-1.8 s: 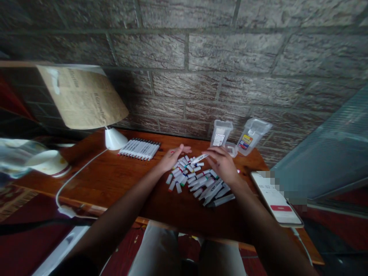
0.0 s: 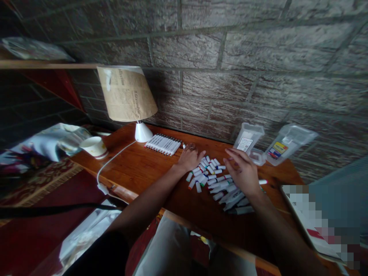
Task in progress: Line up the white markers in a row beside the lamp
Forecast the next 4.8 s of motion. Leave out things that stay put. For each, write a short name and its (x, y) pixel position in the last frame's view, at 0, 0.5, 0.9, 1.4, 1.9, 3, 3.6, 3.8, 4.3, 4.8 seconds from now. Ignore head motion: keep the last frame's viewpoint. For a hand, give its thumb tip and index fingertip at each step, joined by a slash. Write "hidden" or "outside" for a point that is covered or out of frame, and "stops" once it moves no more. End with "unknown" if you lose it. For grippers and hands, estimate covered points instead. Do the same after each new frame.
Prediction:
white marker: (184, 146) (180, 152) (178, 151) (180, 150) (180, 150) (180, 150) (180, 150) (180, 150) (180, 150) hidden
white marker: hidden hidden hidden hidden hidden (218, 185) (218, 185) (224, 181) (211, 166) (194, 146)
left hand: (205, 153)/(199, 154) (203, 151)/(194, 156) (203, 152)/(194, 152) (202, 153)/(194, 148) (202, 152)/(194, 148) (204, 152)/(202, 147) (207, 152)/(206, 149) (206, 149)/(207, 151) (214, 160)/(214, 163) (197, 149)/(198, 148)
right hand: (226, 160)/(224, 150) (228, 159)/(226, 151) (228, 159)/(227, 152) (229, 159)/(227, 153) (228, 161)/(225, 160) (219, 187)/(214, 188) (219, 189)/(212, 189) (222, 184)/(218, 183) (210, 180)/(204, 181) (213, 173)/(205, 168)

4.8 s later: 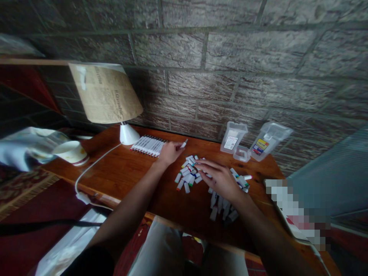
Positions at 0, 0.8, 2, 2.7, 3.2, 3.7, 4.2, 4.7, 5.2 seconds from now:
white marker: (182, 146) hidden (170, 152) (170, 152) (170, 152) (170, 152) (170, 152) hidden hidden
white marker: hidden hidden hidden (212, 197) (211, 192) (216, 169) (203, 160) (186, 152) (182, 153)
left hand: (185, 149)/(187, 148) (194, 154)/(188, 150) (193, 153)/(188, 150) (192, 152)/(186, 150) (194, 153)/(190, 149) (197, 148)/(202, 150) (200, 159)/(202, 156) (188, 151)/(187, 151) (191, 156)/(194, 156)
right hand: (201, 173)/(193, 168) (205, 170)/(198, 166) (218, 199)/(208, 200) (217, 201)/(206, 201) (216, 197)/(208, 198) (216, 170)/(213, 167) (204, 174)/(196, 174) (207, 170)/(201, 166) (207, 170)/(200, 166)

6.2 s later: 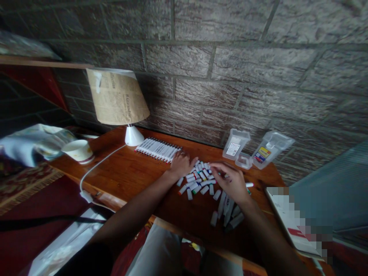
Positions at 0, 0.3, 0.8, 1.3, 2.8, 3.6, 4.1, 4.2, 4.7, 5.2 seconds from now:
white marker: hidden hidden hidden hidden (222, 201) (222, 200) (222, 201) (223, 201) (222, 186) (228, 160)
left hand: (198, 157)/(191, 158) (197, 159)/(186, 154) (198, 159)/(189, 153) (199, 160)/(191, 155) (197, 157)/(193, 154) (199, 157)/(198, 155) (203, 159)/(204, 158) (203, 159)/(203, 158) (203, 156)/(206, 158) (201, 150)/(204, 159)
right hand: (213, 169)/(209, 166) (213, 169)/(208, 166) (213, 169)/(209, 166) (214, 168)/(210, 166) (216, 180)/(212, 180) (227, 203)/(218, 195) (226, 206)/(220, 199) (226, 206)/(219, 198) (226, 191)/(221, 186) (231, 160)/(225, 154)

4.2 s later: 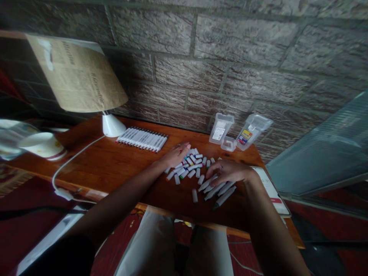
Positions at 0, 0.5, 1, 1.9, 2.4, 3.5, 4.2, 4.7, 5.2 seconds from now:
white marker: (208, 182) (207, 169) (212, 144) (190, 149) (172, 140) (166, 146) hidden hidden (166, 144)
white marker: (213, 186) (213, 186) (213, 186) (213, 186) (213, 186) (213, 186) (211, 183) (211, 182) (199, 156)
left hand: (188, 146)/(190, 145) (189, 142)/(192, 144) (186, 136)/(191, 145) (191, 149)/(194, 146) (171, 143)/(171, 145) (187, 147)/(180, 145) (186, 147)/(179, 141) (187, 147)/(180, 141) (192, 142)/(196, 151)
right hand: (211, 187)/(205, 180) (210, 173)/(206, 170) (214, 143)/(209, 139) (196, 157)/(188, 152) (198, 156)/(190, 152) (200, 153)/(195, 153) (211, 186)/(207, 183) (212, 187)/(208, 183) (201, 159)/(199, 154)

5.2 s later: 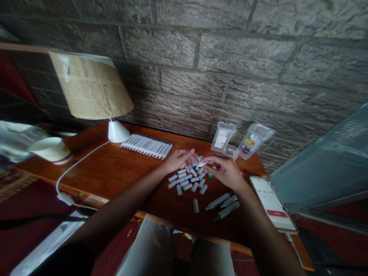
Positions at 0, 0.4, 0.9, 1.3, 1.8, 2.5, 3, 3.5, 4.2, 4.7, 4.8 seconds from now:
white marker: (202, 164) (198, 159) (194, 159) (184, 150) (177, 153) (174, 154) (174, 154) (174, 154) (172, 148) stops
left hand: (195, 149)/(198, 158) (195, 157)/(198, 154) (193, 157)/(195, 154) (186, 147)/(184, 146) (180, 151)/(181, 151) (169, 145)/(168, 145) (166, 149)/(167, 149) (166, 150)/(167, 150) (170, 150)/(171, 150) stops
right hand: (203, 167)/(201, 162) (198, 169)/(191, 167) (200, 170)/(190, 160) (201, 167)/(193, 158) (201, 166)/(193, 158) (202, 166)/(194, 160) (201, 166)/(194, 159) (202, 166)/(194, 159) (202, 166)/(195, 160) (205, 177)/(203, 177) (209, 192)/(206, 189)

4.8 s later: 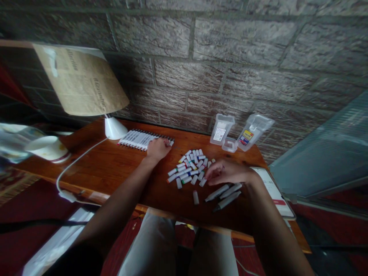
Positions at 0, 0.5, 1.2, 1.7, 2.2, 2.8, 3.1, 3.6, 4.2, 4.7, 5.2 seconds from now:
white marker: (217, 192) (211, 188) (212, 166) (205, 157) (205, 157) (198, 153) (191, 155) (181, 149) (174, 147) stops
left hand: (168, 146)/(169, 145) (168, 146)/(168, 146) (169, 145)/(168, 146) (170, 145)/(168, 144) (171, 145)/(168, 146) (181, 144)/(182, 147) (192, 152)/(190, 158) (184, 145)/(184, 146) (174, 146)/(172, 148) (173, 147)/(173, 144) (174, 147)/(173, 145)
right hand: (208, 185)/(206, 182) (211, 195)/(209, 192) (209, 161)/(206, 155) (209, 153)/(204, 149) (209, 153)/(203, 147) (201, 160)/(200, 156) (193, 165)/(188, 164) (196, 159)/(190, 156) (198, 157)/(194, 153) (200, 156)/(198, 154) (201, 158)/(199, 158)

